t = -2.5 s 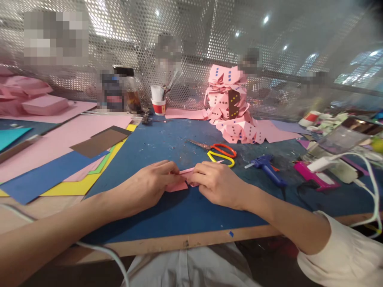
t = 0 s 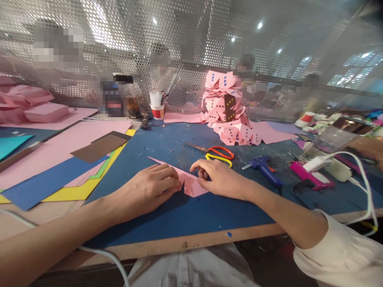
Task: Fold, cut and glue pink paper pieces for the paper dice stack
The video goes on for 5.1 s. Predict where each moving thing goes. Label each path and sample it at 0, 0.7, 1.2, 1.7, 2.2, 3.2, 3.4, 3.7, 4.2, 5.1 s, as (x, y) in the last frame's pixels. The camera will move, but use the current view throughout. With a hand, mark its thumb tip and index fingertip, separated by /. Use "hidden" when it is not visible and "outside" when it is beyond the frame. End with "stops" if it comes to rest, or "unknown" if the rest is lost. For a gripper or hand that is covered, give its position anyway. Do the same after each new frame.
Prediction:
folded pink paper piece: (186, 179) (188, 183) (187, 184) (188, 187) (187, 187) (188, 189) stops
left hand: (177, 187)/(179, 191) (178, 189)/(180, 190) (177, 188)/(179, 189) (176, 183)/(176, 188) (173, 181)/(175, 187) (176, 181)/(176, 186) (177, 181)/(177, 186) (175, 182)/(176, 186) (174, 181)/(176, 183) (171, 185)/(174, 191)
right hand: (202, 177)/(193, 173) (199, 183)/(194, 180) (197, 183)/(193, 182) (189, 181)/(186, 182) (186, 181)/(186, 182) (183, 181)/(185, 181) (183, 181)/(185, 181) (182, 181)/(185, 181) (184, 181)/(185, 181) (181, 183)/(184, 180)

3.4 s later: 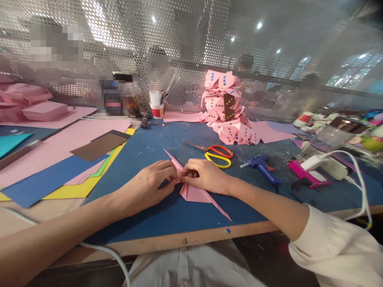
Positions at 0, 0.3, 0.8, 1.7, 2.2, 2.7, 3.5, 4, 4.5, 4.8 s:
left hand: (176, 179)/(176, 184) (175, 180)/(176, 184) (174, 179)/(175, 181) (171, 183)/(173, 189) (170, 184)/(173, 188) (167, 184)/(172, 189) (166, 185)/(171, 191) (168, 184)/(171, 192) (164, 185)/(180, 187) (166, 187)/(179, 191)

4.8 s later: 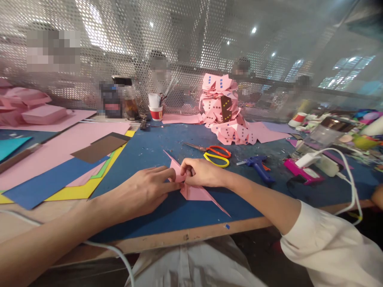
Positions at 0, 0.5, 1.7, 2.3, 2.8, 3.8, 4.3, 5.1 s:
folded pink paper piece: (187, 188) (187, 188) (183, 188) (182, 184) (183, 181) (186, 158) (185, 153) (185, 152)
left hand: (167, 187)/(180, 191) (168, 192)/(179, 192) (171, 177)/(180, 174) (169, 172)/(172, 175) (169, 170)/(172, 172) (156, 155)/(161, 155) (163, 156)/(165, 156) (168, 161)/(169, 162)
right hand: (186, 182)/(183, 175) (186, 181)/(183, 175) (178, 179)/(187, 177) (181, 177)/(187, 178) (181, 176)/(188, 176) (201, 138)/(195, 142) (195, 154)/(193, 159) (200, 140)/(208, 150)

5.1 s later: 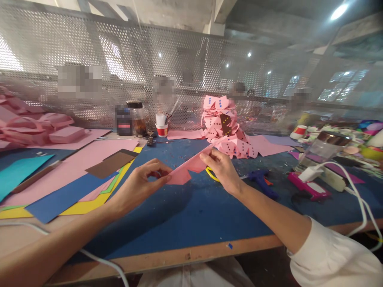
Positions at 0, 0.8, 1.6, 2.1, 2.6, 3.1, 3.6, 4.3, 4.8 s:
folded pink paper piece: (187, 167) (166, 175) (181, 186) (179, 172) (178, 171) (178, 170) (178, 170) (183, 169) (175, 166)
left hand: (172, 176)/(173, 177) (166, 165)/(164, 149) (180, 183)/(181, 184) (172, 178)/(170, 177) (169, 172)/(169, 176) (169, 173)/(168, 175) (169, 171)/(167, 174) (175, 175)/(181, 178) (177, 177)/(174, 181)
right hand: (201, 156)/(209, 165) (195, 171)/(188, 169) (197, 158)/(199, 163) (202, 153)/(203, 158) (201, 155)/(201, 159) (201, 155)/(202, 158) (201, 154)/(202, 157) (191, 179)/(185, 177) (183, 188)/(179, 185)

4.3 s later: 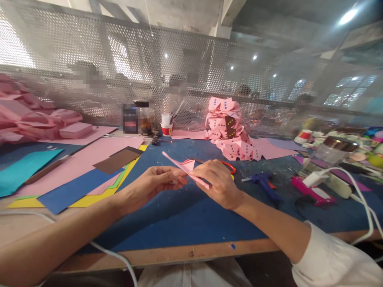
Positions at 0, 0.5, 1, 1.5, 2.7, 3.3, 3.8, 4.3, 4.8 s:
folded pink paper piece: (188, 168) (181, 165) (179, 161) (179, 162) (183, 159) (185, 160) (178, 158) (179, 160) (179, 162)
left hand: (181, 173)/(186, 176) (182, 176)/(179, 179) (184, 178)/(180, 181) (184, 182)/(179, 182) (186, 187)/(185, 184) (187, 184)/(183, 187) (182, 173)/(181, 179) (183, 176)/(183, 177) (184, 178)/(184, 181)
right hand: (196, 178)/(190, 176) (188, 187)/(184, 183) (188, 186)/(184, 182) (187, 187)/(184, 184) (186, 183)/(189, 182) (186, 183)/(189, 183) (194, 172)/(198, 169) (181, 183)/(184, 183) (180, 185)/(185, 190)

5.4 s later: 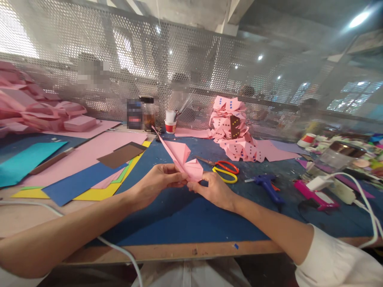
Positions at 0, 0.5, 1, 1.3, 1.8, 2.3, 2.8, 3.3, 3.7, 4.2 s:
left hand: (190, 175)/(190, 178) (190, 178)/(188, 182) (188, 172)/(186, 179) (186, 167)/(186, 177) (186, 169)/(185, 178) (183, 166)/(184, 176) (183, 164)/(183, 174) (182, 162)/(183, 171) (184, 165)/(184, 175) (184, 164)/(185, 170)
right hand: (189, 184)/(190, 190) (186, 185)/(189, 192) (184, 187)/(190, 195) (186, 185)/(191, 196) (184, 191)/(189, 199) (185, 189)/(190, 200) (189, 181)/(186, 199) (191, 177)/(188, 196) (184, 186)/(186, 199) (194, 173)/(189, 187)

